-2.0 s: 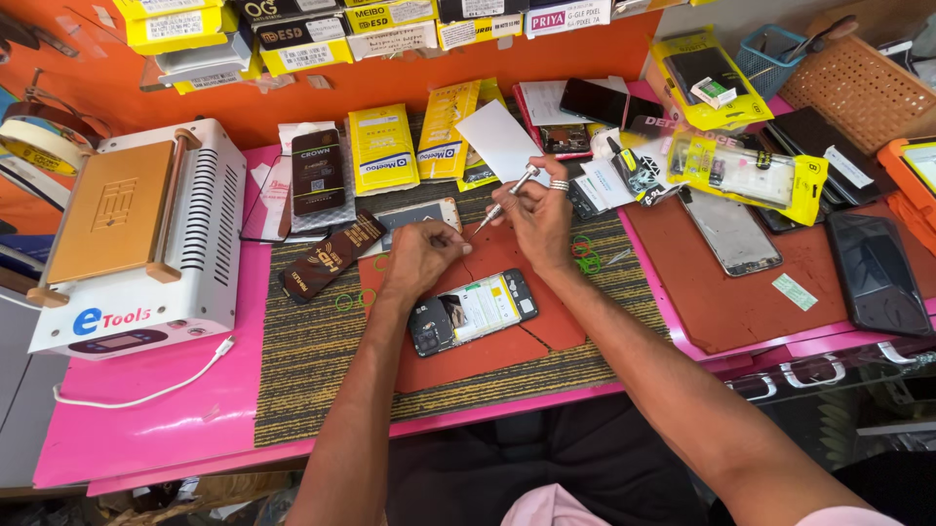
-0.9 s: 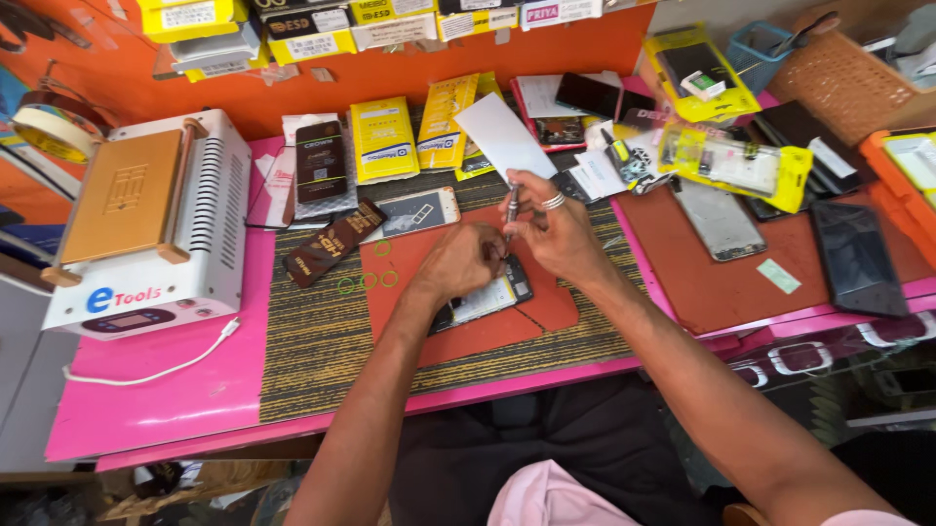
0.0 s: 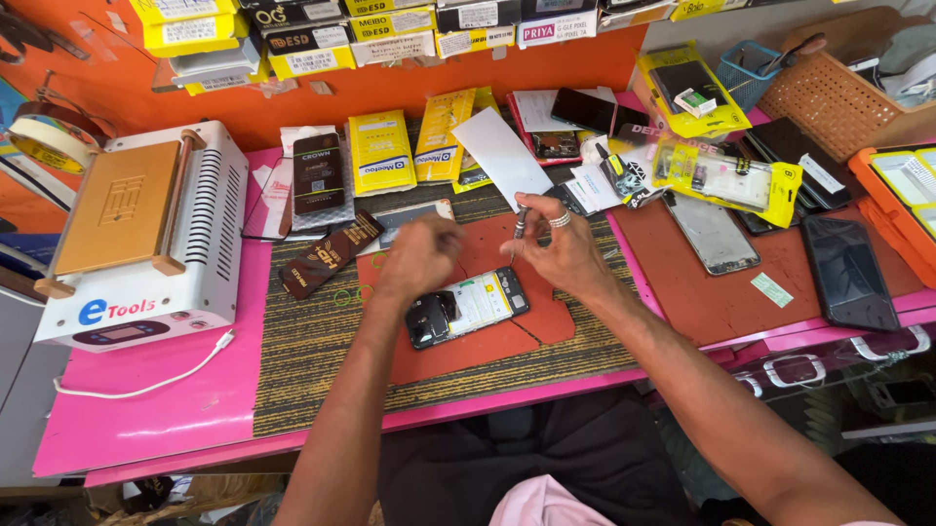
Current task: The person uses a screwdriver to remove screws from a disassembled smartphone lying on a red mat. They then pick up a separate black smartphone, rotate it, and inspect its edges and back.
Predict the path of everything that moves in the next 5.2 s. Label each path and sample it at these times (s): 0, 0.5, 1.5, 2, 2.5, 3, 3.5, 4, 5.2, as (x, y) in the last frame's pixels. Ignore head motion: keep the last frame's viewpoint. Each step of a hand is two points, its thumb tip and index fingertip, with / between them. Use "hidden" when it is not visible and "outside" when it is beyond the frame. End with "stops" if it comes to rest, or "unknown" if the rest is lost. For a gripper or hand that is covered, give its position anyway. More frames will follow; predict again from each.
silver precision screwdriver: (519, 229) (517, 230) (528, 204) (518, 210) (492, 211) (488, 213) (493, 203) (504, 201) (520, 229)
left hand: (449, 243)/(459, 235) (389, 234)/(397, 231) (423, 232)/(415, 232) (436, 245)/(431, 246) (454, 253)/(450, 252) (443, 254)/(450, 251) (464, 246)/(452, 246) (481, 255)/(470, 250) (486, 280)/(504, 271)
right hand: (504, 249)/(518, 198) (503, 247)/(514, 200) (519, 215)/(543, 161) (510, 220)/(534, 166) (484, 220)/(501, 168) (481, 220)/(494, 170) (483, 212)/(507, 159) (494, 216)/(517, 159) (518, 244)/(518, 193)

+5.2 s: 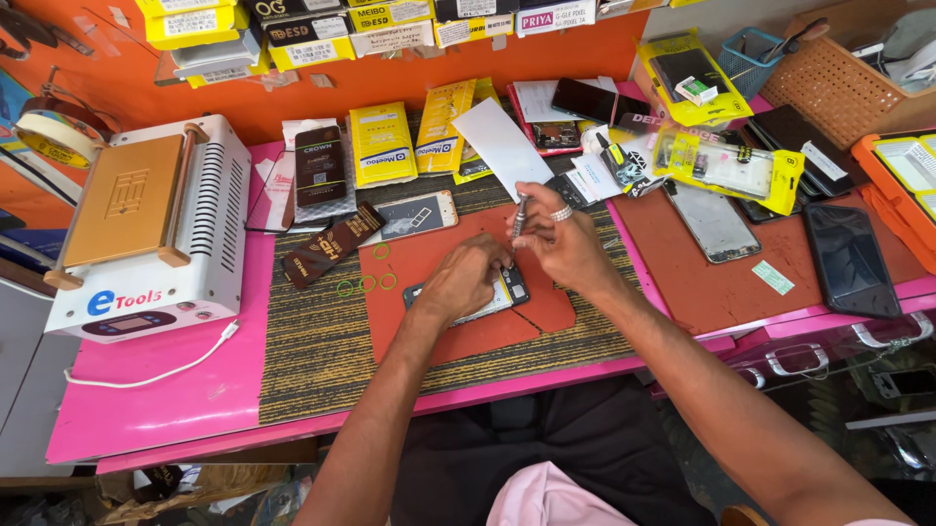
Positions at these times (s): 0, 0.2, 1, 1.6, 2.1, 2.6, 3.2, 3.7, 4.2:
silver precision screwdriver: (519, 221) (515, 229) (519, 233) (515, 237) (536, 202) (525, 220) (516, 259) (521, 255) (514, 261)
left hand: (486, 272)/(504, 263) (481, 274)/(503, 266) (407, 219)/(413, 211) (473, 245)/(466, 248) (503, 255)/(495, 248) (508, 276)/(502, 267) (479, 298)/(498, 291) (501, 332)/(498, 250) (496, 318)/(488, 272)
right hand: (517, 236)/(518, 184) (516, 244)/(510, 197) (503, 253)/(516, 202) (505, 253)/(512, 204) (527, 214)/(557, 157) (510, 239)/(534, 181) (513, 278)/(513, 233) (511, 280)/(521, 230) (509, 285)/(514, 237)

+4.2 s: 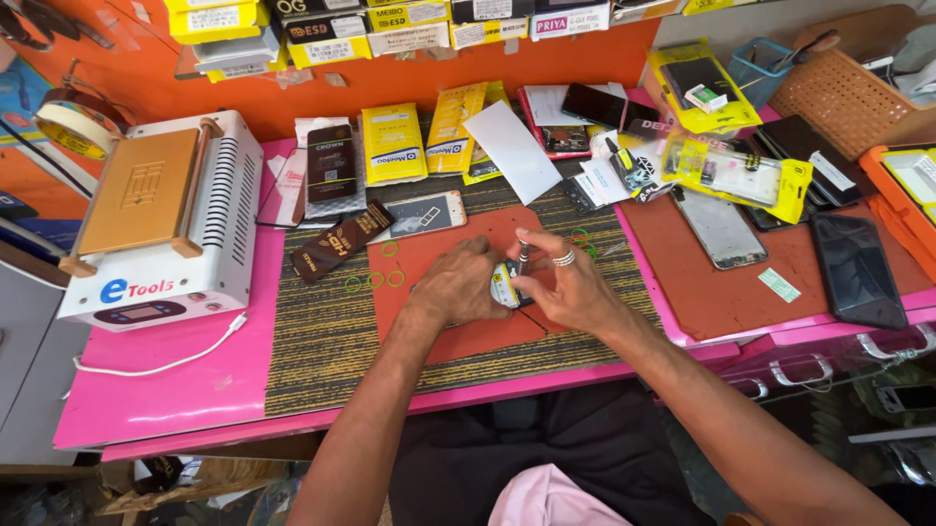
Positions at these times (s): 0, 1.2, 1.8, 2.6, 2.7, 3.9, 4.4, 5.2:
silver precision screwdriver: (522, 259) (548, 187) (532, 188) (527, 192) (527, 195) (527, 194) (529, 192) (434, 223)
left hand: (503, 316)/(496, 270) (412, 218)/(418, 215) (419, 226)/(407, 214) (436, 229)/(421, 218) (442, 219)/(428, 218) (494, 234)/(484, 231) (494, 235)/(482, 234) (427, 292)/(428, 260)
right hand: (517, 282)/(523, 235) (545, 186)/(575, 156) (525, 188)/(554, 154) (524, 189)/(551, 153) (525, 189)/(552, 154) (519, 199)/(555, 159) (522, 198)/(556, 159) (432, 238)/(428, 191)

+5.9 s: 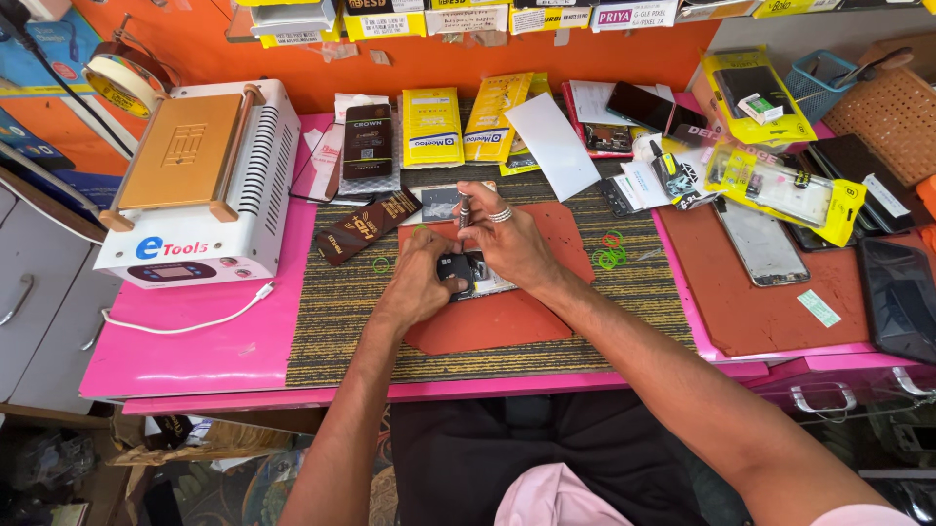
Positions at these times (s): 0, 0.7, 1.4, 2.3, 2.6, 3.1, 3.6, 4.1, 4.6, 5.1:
silver precision screwdriver: (464, 216) (460, 211) (457, 215) (471, 213) (575, 173) (574, 185) (569, 188) (586, 182) (591, 185) (577, 200)
left hand: (466, 290)/(457, 249) (469, 290)/(453, 246) (471, 302)/(453, 250) (466, 300)/(454, 252) (464, 299)/(453, 252) (443, 197)/(446, 189) (448, 199)/(440, 199) (514, 203)/(508, 206) (547, 234)/(533, 228) (545, 244)/(535, 241)
right hand: (463, 230)/(462, 185) (451, 233)/(458, 180) (444, 232)/(449, 183) (469, 216)/(471, 174) (573, 173)/(609, 143) (571, 182)/(606, 152) (565, 186)/(596, 154) (582, 182)/(626, 150) (585, 186)/(629, 152) (557, 203)/(603, 164)

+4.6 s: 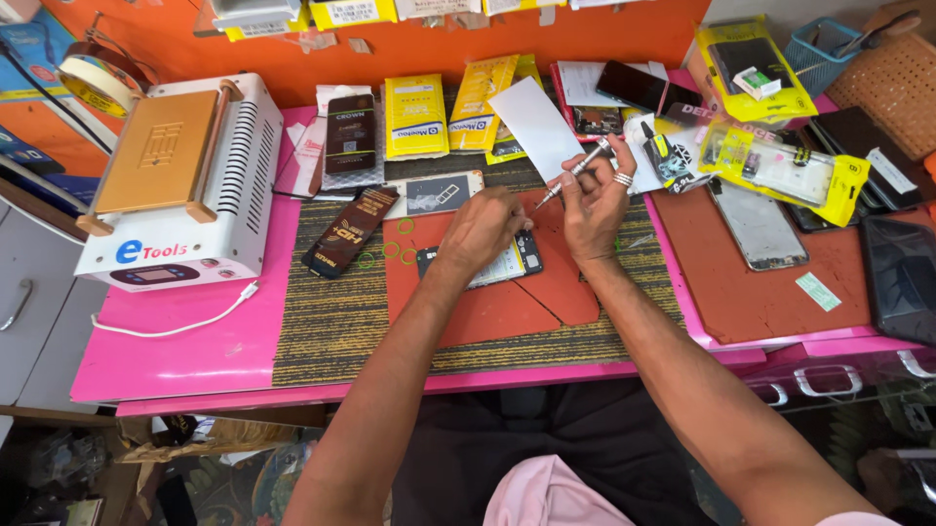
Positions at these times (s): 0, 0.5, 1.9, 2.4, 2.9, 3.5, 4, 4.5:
silver precision screwdriver: (572, 174) (559, 190) (449, 231) (440, 236) (442, 230) (508, 147) (559, 150) (545, 158)
disassembled smartphone with exposed battery: (480, 262) (480, 262) (471, 267) (475, 264) (475, 264) (488, 246) stops
left hand: (529, 226)/(515, 220) (527, 236)/(517, 234) (416, 287)/(432, 254) (454, 307)/(429, 229) (456, 304)/(431, 227) (467, 281)/(442, 199) (405, 189)/(410, 183) (428, 182)/(415, 184)
right hand: (566, 175)/(609, 137) (538, 193)/(583, 152) (440, 256)/(453, 203) (431, 257)/(439, 210) (435, 253)/(437, 201) (495, 160)/(523, 108) (547, 152)/(586, 125) (540, 158)/(574, 129)

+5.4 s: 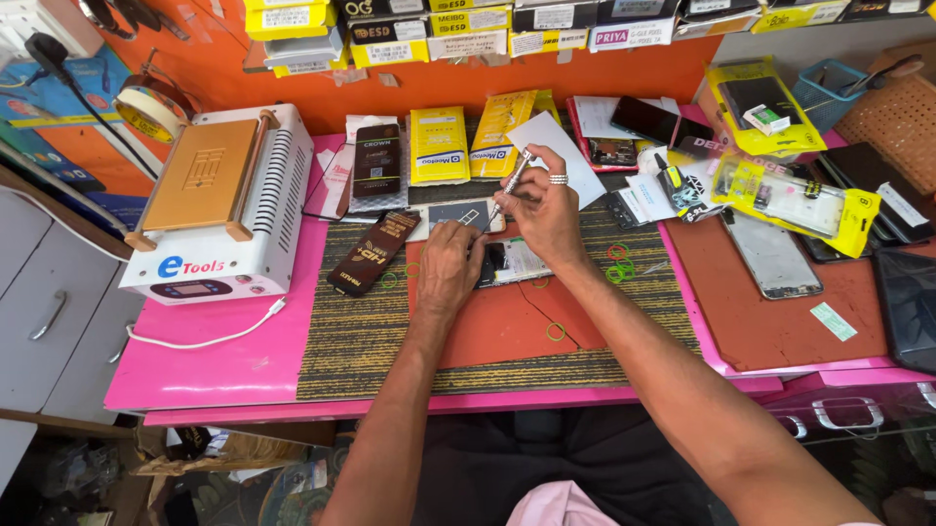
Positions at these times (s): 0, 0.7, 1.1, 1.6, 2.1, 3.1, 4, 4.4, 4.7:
silver precision screwdriver: (506, 190) (482, 186) (465, 205) (456, 211) stops
left hand: (479, 240)/(475, 235) (468, 239)/(466, 238) (443, 240)/(455, 241) (443, 241)/(452, 242) (418, 242)/(430, 221) (418, 243)/(431, 223) (450, 258)/(448, 248) (457, 265)/(448, 254) (458, 277)/(450, 262)
right hand: (498, 197)/(526, 149) (480, 203)/(488, 153) (464, 216)/(463, 176) (452, 221)/(453, 180) stops

